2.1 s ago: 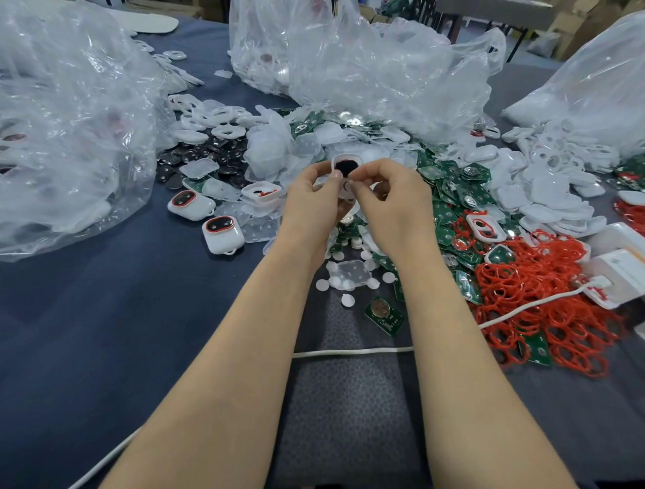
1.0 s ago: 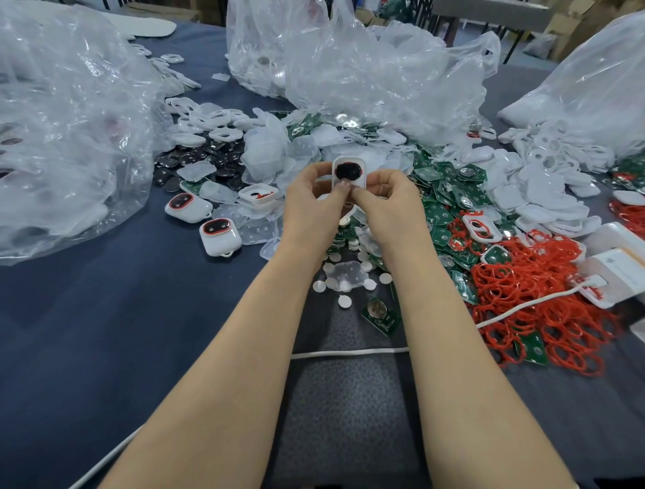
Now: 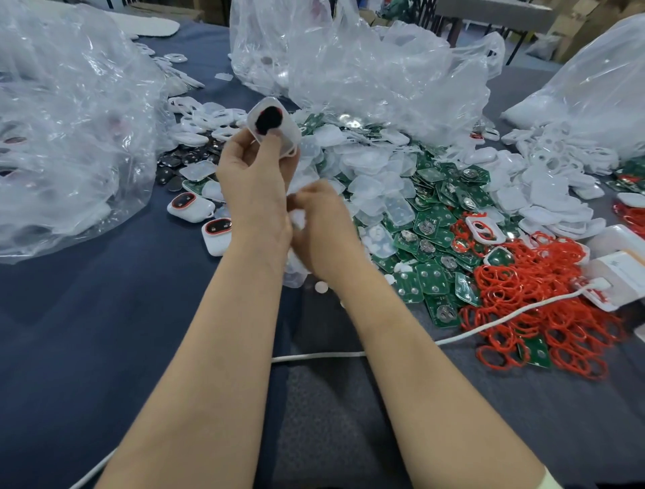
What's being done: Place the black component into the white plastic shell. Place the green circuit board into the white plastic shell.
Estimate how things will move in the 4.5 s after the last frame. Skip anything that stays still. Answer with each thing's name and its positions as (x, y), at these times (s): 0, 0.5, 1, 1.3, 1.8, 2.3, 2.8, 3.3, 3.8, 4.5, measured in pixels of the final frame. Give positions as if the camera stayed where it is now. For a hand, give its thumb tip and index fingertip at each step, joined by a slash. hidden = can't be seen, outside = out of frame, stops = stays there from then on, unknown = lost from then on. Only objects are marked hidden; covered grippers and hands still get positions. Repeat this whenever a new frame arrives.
white plastic shell with red trim: (273, 126) (342, 183) (345, 184) (346, 184) (344, 185) (349, 182) (345, 184) (315, 173) (320, 176) (355, 202)
black oval component: (269, 120) (340, 177) (343, 176) (345, 177) (342, 178) (348, 175) (343, 177) (311, 167) (317, 169) hidden
translucent silicone insert: (297, 218) (367, 165) (348, 183) (348, 184) (344, 184) (349, 180) (345, 182) (315, 173) (320, 175) (351, 203)
green circuit board: hidden hidden hidden hidden hidden hidden hidden (347, 225) (354, 208) (363, 197)
left hand: (279, 136)/(270, 129) (328, 179)/(336, 180) (328, 184)/(336, 175) (329, 182)/(337, 176) (327, 186)/(334, 178) (349, 181)/(347, 178) (344, 181)/(341, 180) (313, 173)/(312, 165) (310, 170)/(319, 169) (335, 171)/(356, 190)
right hand: (282, 213)/(280, 212) (372, 162)/(377, 162) (357, 178)/(366, 174) (357, 176)/(361, 175) (354, 175)/(358, 176) (354, 173)/(363, 172) (355, 172)/(358, 176) (360, 226)/(364, 225) (350, 212)/(358, 204) (371, 180)/(358, 176)

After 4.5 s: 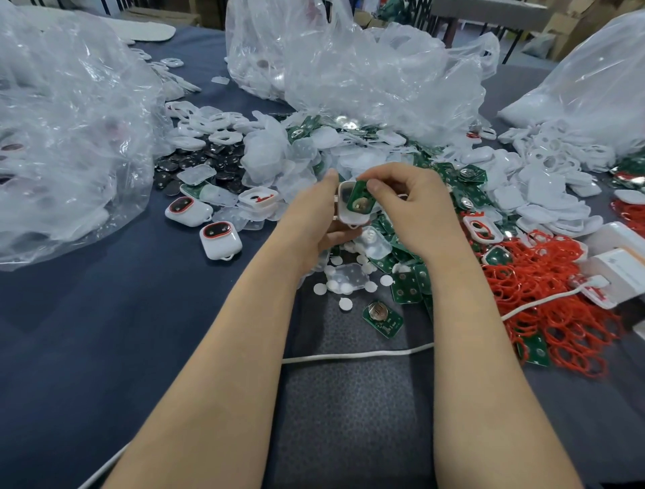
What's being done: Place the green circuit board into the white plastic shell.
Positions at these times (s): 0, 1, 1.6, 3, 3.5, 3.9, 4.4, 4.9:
white plastic shell with red trim: (353, 204) (355, 208) (353, 201) (352, 199) (352, 198) (307, 164) (442, 168) (458, 184)
green circuit board: (361, 199) (356, 206) (353, 202) (351, 198) (351, 196) (306, 161) (442, 165) (459, 181)
left hand: (332, 173)/(354, 192) (334, 173)/(358, 195) (351, 187)/(357, 186) (355, 198)/(358, 181) (356, 201)/(356, 181) (314, 169)/(304, 149) (451, 169)/(444, 153) (465, 183)/(456, 169)
right hand: (369, 181)/(355, 178) (361, 187)/(345, 186) (354, 184)/(364, 180) (364, 178)/(365, 180) (362, 178)/(364, 180) (446, 186)/(438, 179) (499, 195)/(503, 179) (485, 189)/(506, 189)

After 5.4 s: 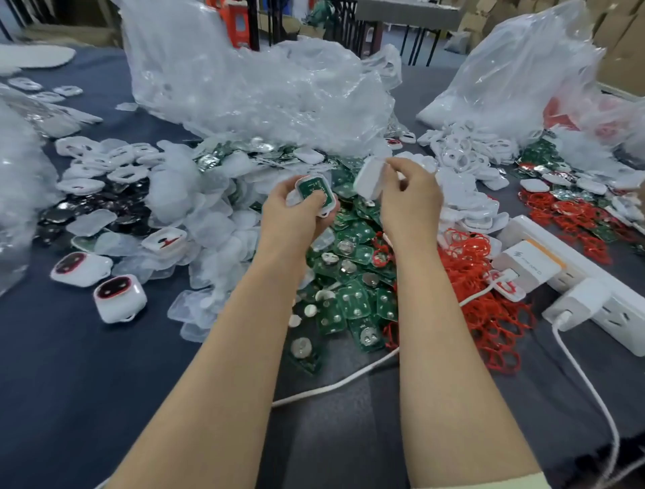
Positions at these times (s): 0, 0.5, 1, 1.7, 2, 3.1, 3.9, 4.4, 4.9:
white plastic shell with red trim: (315, 194) (222, 221) (233, 219) (235, 215) (233, 214) (228, 216) (224, 215) (209, 205) (261, 224)
green circuit board: (314, 192) (221, 219) (231, 217) hidden hidden hidden hidden hidden hidden
white plastic back cover: (370, 177) (265, 192) (259, 193) (234, 210) (233, 210) (227, 211) (223, 211) (207, 201) (261, 221)
left hand: (320, 195)/(308, 178) (222, 220)/(215, 202) (234, 220)/(228, 199) (209, 207)/(224, 192) (223, 206)/(226, 192) (205, 206)/(230, 197) (207, 213)/(214, 195) (210, 208)/(207, 189) (250, 217)/(260, 199)
right hand: (388, 165)/(382, 158) (277, 205)/(282, 186) (273, 207)/(268, 195) (250, 216)/(246, 209) (246, 217)/(247, 214) (218, 223)/(232, 202) (216, 222)/(228, 204) (224, 216)/(218, 203) (269, 201)/(263, 212)

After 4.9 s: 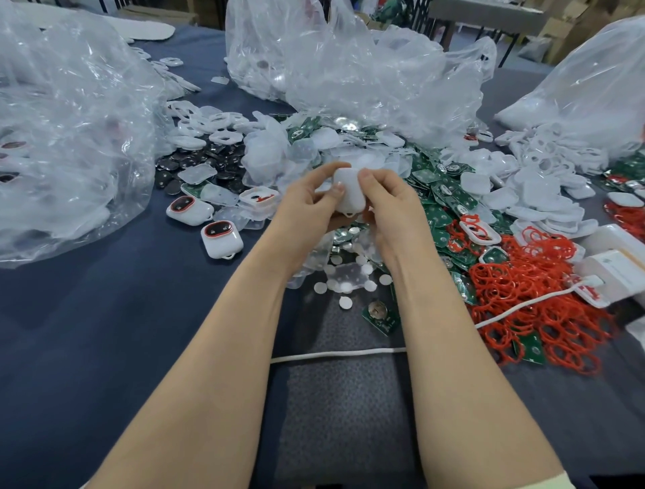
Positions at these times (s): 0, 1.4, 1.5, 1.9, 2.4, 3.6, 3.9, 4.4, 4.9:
white plastic shell with red trim: (349, 193) (328, 175) (331, 174) (344, 187) (344, 176) (340, 180) (341, 185) (354, 186) (348, 188)
white plastic back cover: (349, 190) (327, 171) (331, 170) (344, 184) (345, 172) hidden hidden hidden hidden
left hand: (341, 184)/(352, 168) (334, 184)/(330, 157) (337, 184)/(337, 153) (347, 194)/(347, 161) (326, 181)/(329, 179) (329, 186)/(333, 176) (334, 187)/(338, 174) (347, 188)/(348, 192) (336, 172)/(341, 180)
right hand: (358, 172)/(354, 181) (336, 188)/(329, 178) (342, 178)/(331, 172) (355, 177)/(341, 174) (336, 189)/(330, 187) (336, 186)/(339, 184) (350, 173)/(345, 171) (362, 169)/(352, 179) (356, 175)/(343, 176)

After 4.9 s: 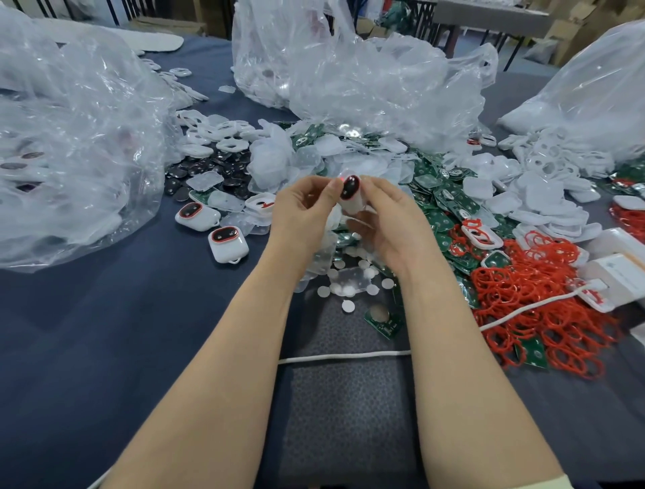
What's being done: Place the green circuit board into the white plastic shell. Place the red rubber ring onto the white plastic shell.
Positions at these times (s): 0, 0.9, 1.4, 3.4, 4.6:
left hand: (339, 179)/(344, 187) (338, 198)/(342, 187) (336, 205)/(336, 202) (163, 104)/(164, 99) (346, 170)/(353, 171)
right hand: (359, 182)/(347, 182) (341, 201)/(342, 193) (339, 210)/(345, 209) (222, 126)/(213, 126) (364, 168)/(350, 173)

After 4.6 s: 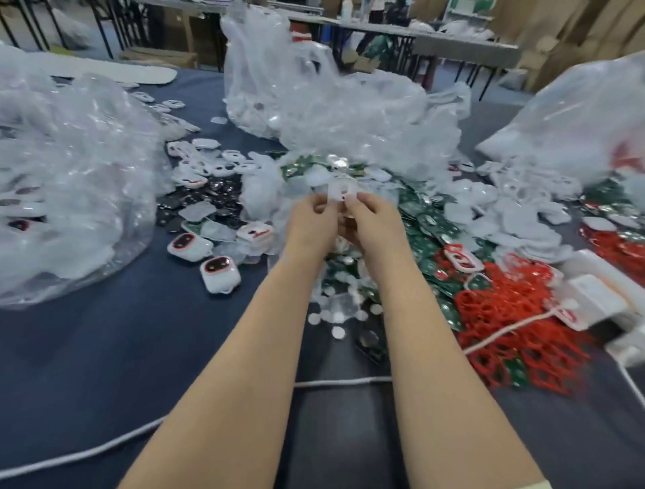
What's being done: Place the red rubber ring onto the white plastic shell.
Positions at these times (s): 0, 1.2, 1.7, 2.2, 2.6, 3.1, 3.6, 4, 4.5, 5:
white plastic shell: (342, 192) (380, 216) (358, 209) (321, 213) (328, 214) (328, 217) stops
red rubber ring: hidden hidden (374, 199) (324, 212) (331, 212) (329, 213) (328, 217) stops
left hand: (333, 200)/(339, 201) (369, 205)/(381, 213) (347, 196)/(359, 202) (311, 207)/(317, 207) (316, 207)/(320, 207) (328, 209)/(321, 211) (315, 209)/(318, 212) stops
right hand: (350, 198)/(337, 202) (445, 245)/(443, 231) (388, 193)/(381, 192) (335, 206)/(333, 208) (338, 209)/(335, 212) stops

